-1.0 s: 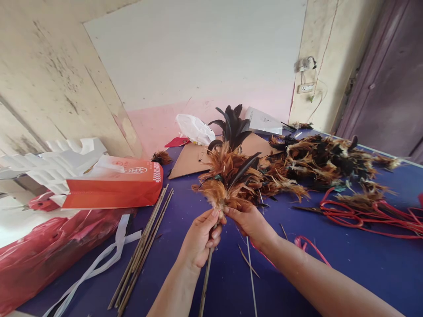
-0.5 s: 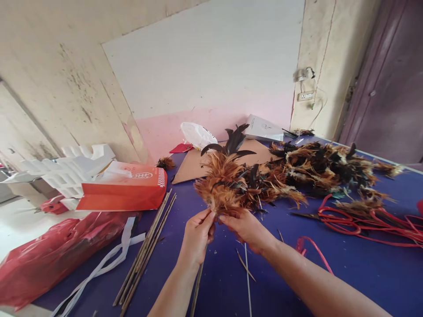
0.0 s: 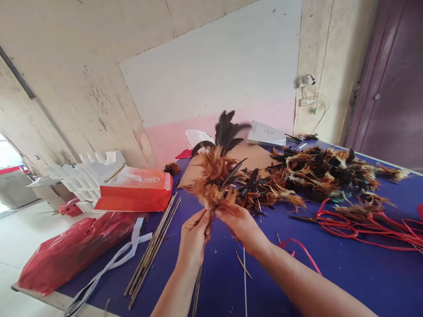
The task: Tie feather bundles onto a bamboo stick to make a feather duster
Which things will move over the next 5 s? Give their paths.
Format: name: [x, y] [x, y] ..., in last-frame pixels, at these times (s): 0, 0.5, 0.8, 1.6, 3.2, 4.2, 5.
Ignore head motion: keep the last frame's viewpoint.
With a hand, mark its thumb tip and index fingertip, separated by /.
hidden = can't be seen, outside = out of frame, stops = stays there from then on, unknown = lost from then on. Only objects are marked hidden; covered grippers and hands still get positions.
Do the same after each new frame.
feather duster on a bamboo stick: [216, 176] [221, 183] [220, 185] [218, 185] [215, 197] [199, 190] [212, 191]
red plastic tying string: [293, 243] [293, 243] [293, 243] [287, 257] hidden [280, 248] [265, 269]
left hand: [212, 212]/[216, 218] [211, 230]/[212, 235] [210, 239]/[206, 246] [211, 225]/[210, 233] [177, 233]/[174, 252] [199, 221]/[197, 220] [209, 223]/[209, 226]
right hand: [218, 212]/[215, 210] [220, 215]/[216, 211] [220, 220]/[213, 221] [213, 237]/[218, 254] unknown

